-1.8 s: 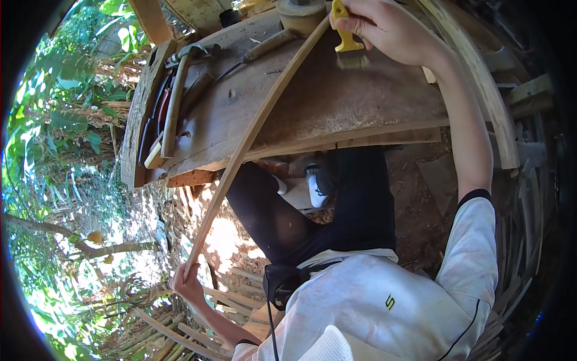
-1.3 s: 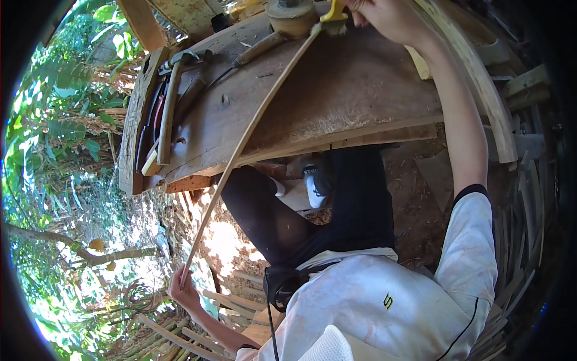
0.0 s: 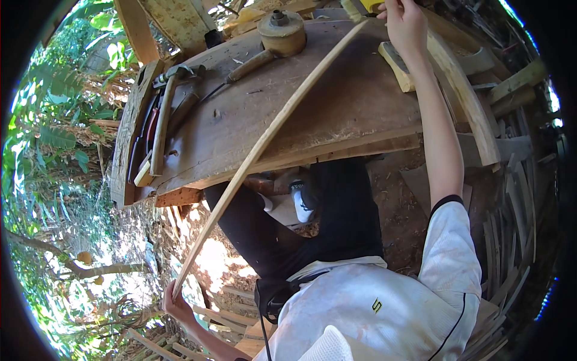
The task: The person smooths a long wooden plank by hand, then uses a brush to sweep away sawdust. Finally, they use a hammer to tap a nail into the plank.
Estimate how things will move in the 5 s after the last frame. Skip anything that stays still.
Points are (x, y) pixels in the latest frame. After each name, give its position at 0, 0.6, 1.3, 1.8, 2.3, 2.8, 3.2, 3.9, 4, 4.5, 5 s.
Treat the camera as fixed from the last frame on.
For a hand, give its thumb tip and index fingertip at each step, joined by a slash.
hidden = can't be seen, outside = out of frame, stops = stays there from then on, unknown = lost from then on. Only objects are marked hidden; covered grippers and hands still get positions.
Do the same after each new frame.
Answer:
long wooden plank: (255, 152) (262, 140) (253, 142) (230, 162) (233, 163) (232, 159) (242, 146) (234, 143) (229, 147) (230, 146) (253, 141)
yellow-handled paintbrush: (370, 5) (361, 29) (208, 200) (241, 159) (313, 77) (197, 245) (308, 50) (350, 6) (328, 17) (303, 70) (347, 55)
left hand: (176, 287)/(172, 281) (176, 285)/(165, 271) (191, 265)/(167, 257) (184, 259)/(174, 254) (190, 262)/(178, 262) (190, 261)/(180, 260) (186, 273)/(179, 271) (165, 285)/(161, 281) (164, 286)/(160, 282) (166, 284)/(164, 282) (177, 256)/(176, 242)
right hand: outside (362, 25)/(363, 27) (213, 204)/(213, 197) (250, 176)/(240, 174) (323, 92)/(313, 86) (212, 253)/(206, 250) (317, 52)/(313, 47) (348, 3)/(346, 2) (344, 6)/(338, 5) (316, 60)/(310, 58) (376, 65)/(380, 56)

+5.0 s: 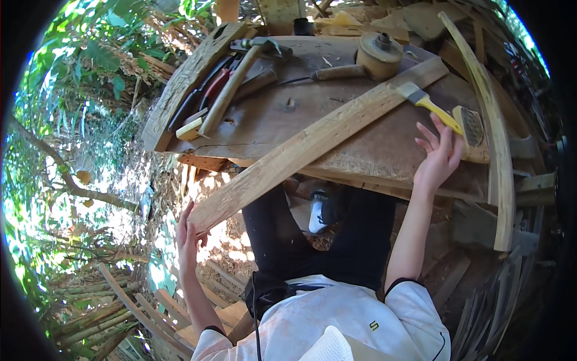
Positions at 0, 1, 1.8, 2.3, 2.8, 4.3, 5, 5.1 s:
long wooden plank: (311, 143) (323, 134) (323, 134) (323, 134) (333, 126) (324, 133) stops
yellow-handled paintbrush: (428, 105) (427, 111) (432, 120) stops
wooden-handled claw hammer: (230, 88) (237, 68) (407, 158) (416, 157) (418, 161) (420, 158) (419, 162) (416, 161)
small metal nail: (335, 100) (335, 100) (335, 100) hidden hidden (309, 120) (322, 123) (322, 123)
left hand: (188, 220)/(190, 205) (242, 78)/(226, 80) (381, 171)/(380, 151) (329, 98)/(327, 91) (329, 134)/(333, 124) (307, 125)/(304, 119) (321, 127)/(316, 125) (322, 128)/(316, 125)
right hand: (450, 127)/(455, 119) (430, 125)/(424, 116) (423, 148)/(403, 138) (436, 129)/(422, 127) (442, 132)/(428, 128) (446, 135)/(432, 124) (446, 138)/(432, 132) (444, 137)/(430, 131)

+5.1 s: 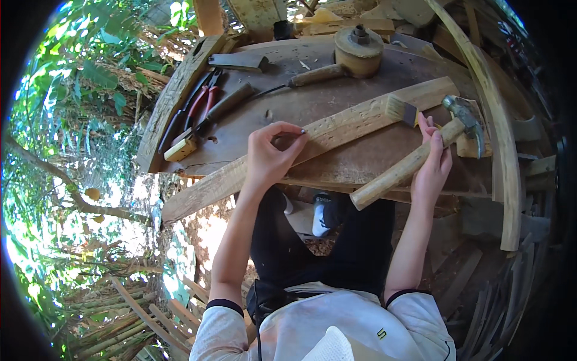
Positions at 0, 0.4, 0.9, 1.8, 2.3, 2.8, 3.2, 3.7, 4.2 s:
wooden-handled claw hammer: (410, 162) (412, 162) (409, 163) (409, 163) (409, 163) (412, 167) (391, 164) (384, 163) (384, 158)
small metal nail: (304, 132) (308, 138) (324, 135) (336, 123) (338, 123) stops
left hand: (304, 137)/(299, 134) (304, 143)/(299, 139) (316, 139)/(313, 133) (330, 126)/(326, 123) (331, 128)/(328, 122) (333, 127)/(332, 122) (337, 127)/(336, 121) stops
right hand: (439, 134)/(423, 128) (439, 133)/(422, 124) (437, 132)/(420, 122) (436, 132)/(420, 123) (436, 131)/(420, 125) (439, 139)/(424, 135) (379, 157)/(375, 148) (370, 153)/(374, 155) (369, 152)/(373, 154)

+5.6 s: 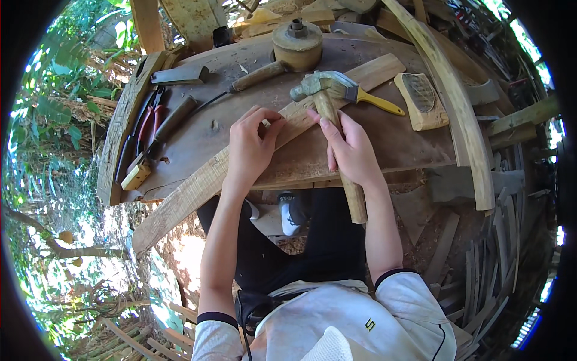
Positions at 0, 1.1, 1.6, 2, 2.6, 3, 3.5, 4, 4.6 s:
yellow-handled paintbrush: (363, 96) (363, 96) (363, 96) (363, 96) (363, 96) (363, 96) (362, 85) (387, 89) (387, 89)
wooden-handled claw hammer: (338, 135) (338, 141) (339, 142) (342, 150) (335, 149) (335, 149) (370, 128) (367, 131) (346, 138)
right hand: (324, 119)/(312, 117) (323, 118)/(312, 116) (327, 120)/(314, 122) (324, 139)/(325, 147) (320, 141)/(326, 143) (320, 141)/(326, 144) (370, 89)/(355, 92) (378, 94)/(359, 96) (335, 107)/(328, 118)

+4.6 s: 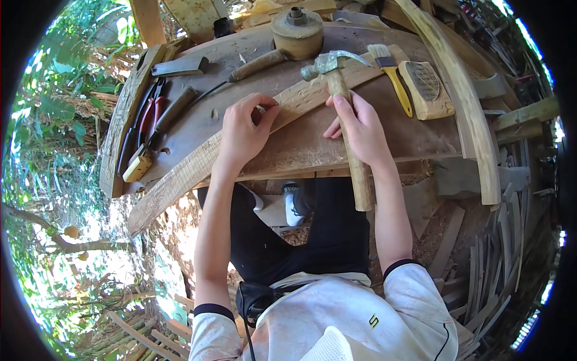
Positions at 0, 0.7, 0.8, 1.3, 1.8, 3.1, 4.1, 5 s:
long wooden plank: (275, 117) (221, 145) stops
right hand: (337, 94)/(330, 106) (338, 94)/(330, 104) (338, 93)/(331, 104) (338, 93)/(330, 103) (339, 92)/(331, 102) (319, 114)/(326, 122) (332, 95)/(325, 107) (331, 95)/(323, 105)

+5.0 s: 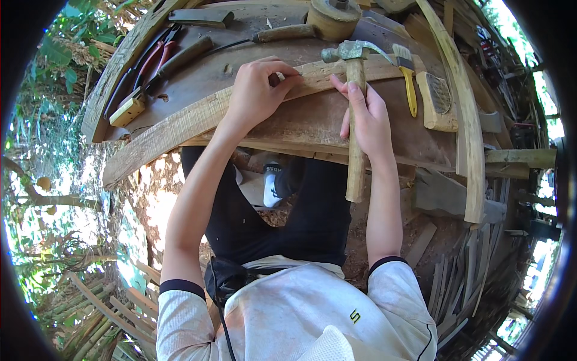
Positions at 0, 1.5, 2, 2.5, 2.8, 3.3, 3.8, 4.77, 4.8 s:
right hand: (354, 81)/(340, 89) (340, 101)/(339, 113) (351, 88)/(338, 96) (350, 81)/(335, 85) (349, 82)/(334, 85) (348, 81)/(334, 84) (348, 96)/(334, 102) (336, 104)/(340, 112) (336, 104)/(340, 111)

